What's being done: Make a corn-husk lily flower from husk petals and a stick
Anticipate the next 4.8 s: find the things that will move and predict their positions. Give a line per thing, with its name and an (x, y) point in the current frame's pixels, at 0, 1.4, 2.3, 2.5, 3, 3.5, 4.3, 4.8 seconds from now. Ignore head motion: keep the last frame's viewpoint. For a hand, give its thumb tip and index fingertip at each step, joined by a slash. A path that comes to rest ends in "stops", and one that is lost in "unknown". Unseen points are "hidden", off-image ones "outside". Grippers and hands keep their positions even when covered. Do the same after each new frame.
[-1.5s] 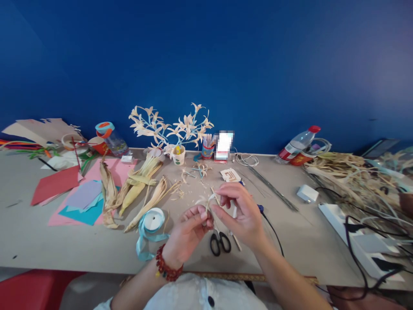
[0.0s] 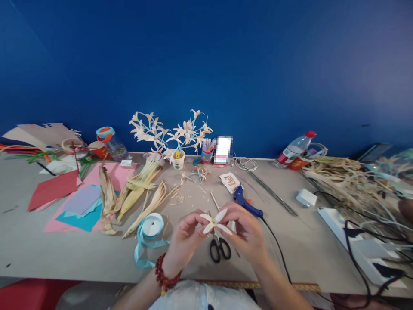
corn-husk lily flower: (214, 222) (212, 214) (204, 212) (202, 211) (188, 205) (191, 205) (200, 209) (200, 212)
left hand: (210, 225)/(210, 230) (210, 222)/(207, 226) (207, 223)/(202, 232) (205, 222)/(200, 231) (190, 213)/(187, 217) (187, 211)/(185, 211) (200, 216)/(198, 215) (200, 218)/(198, 217)
right hand: (218, 225)/(221, 226) (219, 219)/(221, 222) (230, 208)/(223, 210) (235, 205)/(231, 215) (266, 197)/(266, 209) (227, 208)/(224, 207) (203, 222)/(198, 223) (201, 224)/(198, 223)

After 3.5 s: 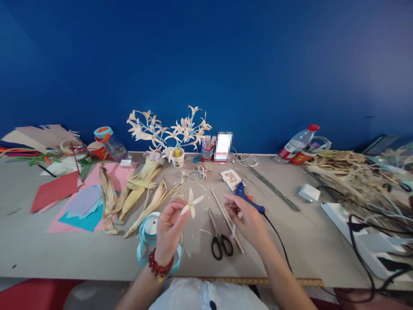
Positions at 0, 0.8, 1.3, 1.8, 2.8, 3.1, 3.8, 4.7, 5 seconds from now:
corn-husk lily flower: (191, 204) (200, 208) (200, 210) (192, 204) (194, 202) (197, 198) (200, 201) stops
blue hot glue gun: (243, 194) (243, 194) (243, 194) (242, 198) (264, 184) (259, 193) (232, 236) (233, 238) (232, 240)
left hand: (187, 210)/(185, 210) (201, 214)/(198, 213) (200, 216)/(199, 216) (193, 213)/(191, 213) (194, 210)/(193, 211) (196, 208)/(195, 210) (199, 210)/(197, 212) stops
right hand: (228, 206)/(225, 204) (203, 220)/(199, 222) (202, 222)/(199, 221) (254, 208)/(248, 196) (257, 189)/(252, 191) unknown

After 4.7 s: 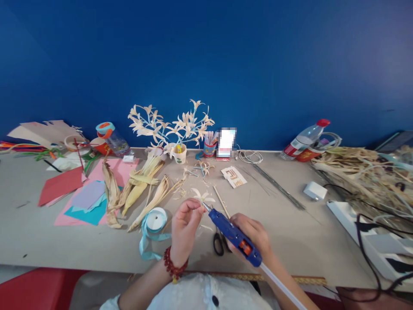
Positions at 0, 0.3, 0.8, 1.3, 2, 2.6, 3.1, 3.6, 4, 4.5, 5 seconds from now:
corn-husk lily flower: (202, 198) (202, 199) (201, 199) (168, 195) (155, 195) (157, 199) (163, 198) (203, 190) (209, 196) (212, 199) (211, 200)
blue hot glue gun: (236, 237) (235, 239) (233, 238) (247, 196) (249, 192) stops
corn-husk petal: hidden hidden hidden hidden hidden hidden hidden (211, 193) (217, 200) stops
left hand: (202, 207)/(200, 210) (202, 207)/(200, 210) (201, 208)/(199, 210) (171, 204)/(170, 205) (160, 205)/(158, 206) (159, 209)/(159, 210) (167, 208)/(167, 209) (204, 201)/(204, 203) (212, 206)/(209, 209) (212, 208)/(210, 211) (212, 208)/(211, 212)
right hand: (229, 234)/(234, 236) (230, 235)/(234, 238) (230, 233)/(232, 234) (251, 202)/(250, 198) (194, 176)/(191, 175) (183, 180)/(181, 178) (187, 179)/(185, 180) (220, 196)/(218, 195) (225, 207)/(224, 206) (226, 206)/(222, 207) (223, 205)/(218, 207)

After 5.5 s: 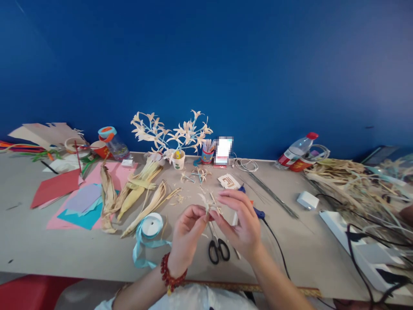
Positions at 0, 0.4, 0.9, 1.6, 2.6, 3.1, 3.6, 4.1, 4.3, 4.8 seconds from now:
corn-husk lily flower: (207, 205) (207, 205) (208, 207) (210, 209) (210, 211) (212, 221) (214, 223) (203, 208) (200, 204) (200, 204)
left hand: (207, 213)/(205, 217) (208, 214)/(205, 219) (210, 214)/(207, 219) (211, 215)/(208, 220) (210, 215)/(208, 220) (211, 222)/(213, 225) (212, 224)/(214, 229) (206, 218)/(203, 218) (205, 215)/(200, 215) (204, 214)/(202, 216)
right hand: (217, 210)/(217, 201) (219, 211)/(215, 211) (219, 210)/(213, 213) (220, 211)/(216, 214) (219, 214)/(216, 208) (219, 223)/(221, 200) (218, 228)/(215, 223) (213, 223)/(210, 214) (215, 219)/(211, 213) (209, 214)/(208, 204)

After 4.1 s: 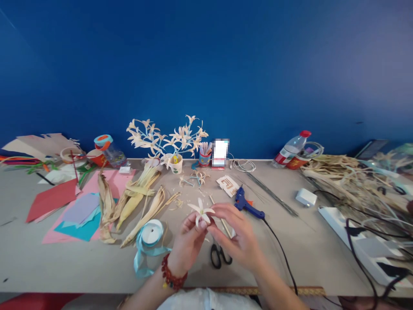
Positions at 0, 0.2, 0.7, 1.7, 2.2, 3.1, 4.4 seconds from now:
corn-husk lily flower: (201, 212) (199, 208) (199, 209) (180, 197) (176, 194) (161, 191) (168, 196)
left hand: (205, 222)/(203, 223) (204, 219)/(199, 220) (203, 218)/(201, 220) (184, 208)/(182, 213) (178, 205)/(177, 210) (164, 201)/(166, 202) (170, 207)/(171, 209)
right hand: (212, 227)/(209, 218) (214, 223)/(209, 217) (208, 218)/(207, 208) (254, 213)/(255, 229) (236, 215)/(239, 224) (254, 201)/(256, 216) (320, 204)/(322, 213)

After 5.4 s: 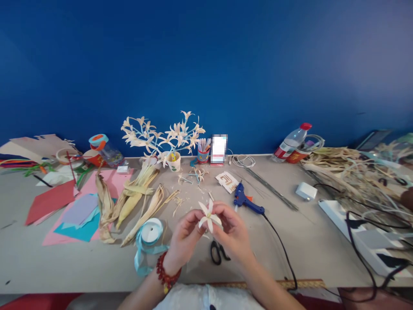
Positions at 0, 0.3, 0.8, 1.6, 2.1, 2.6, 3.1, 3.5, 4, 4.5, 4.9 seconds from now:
corn-husk lily flower: (209, 216) (209, 221) (209, 224) (205, 219) (206, 221) (200, 209) (197, 206) (198, 208) (204, 220) (208, 230) (209, 233)
left hand: (206, 221)/(206, 225) (206, 224)/(207, 227) (205, 226)/(208, 229) (203, 227)/(204, 229) (203, 227)/(203, 230) (201, 218)/(202, 218) (199, 215)/(198, 211) (198, 214)/(197, 213) (202, 224)/(203, 224) (205, 230)/(212, 233) (205, 232)/(212, 238)
right hand: (207, 222)/(211, 218) (209, 224)/(209, 224) (209, 227)/(210, 231) (208, 223)/(207, 228) (208, 227)/(205, 221) (212, 221)/(208, 218) (204, 223)/(205, 229) (205, 225)/(205, 232) (212, 225)/(210, 221) (216, 232)/(212, 231) (216, 233)/(211, 235)

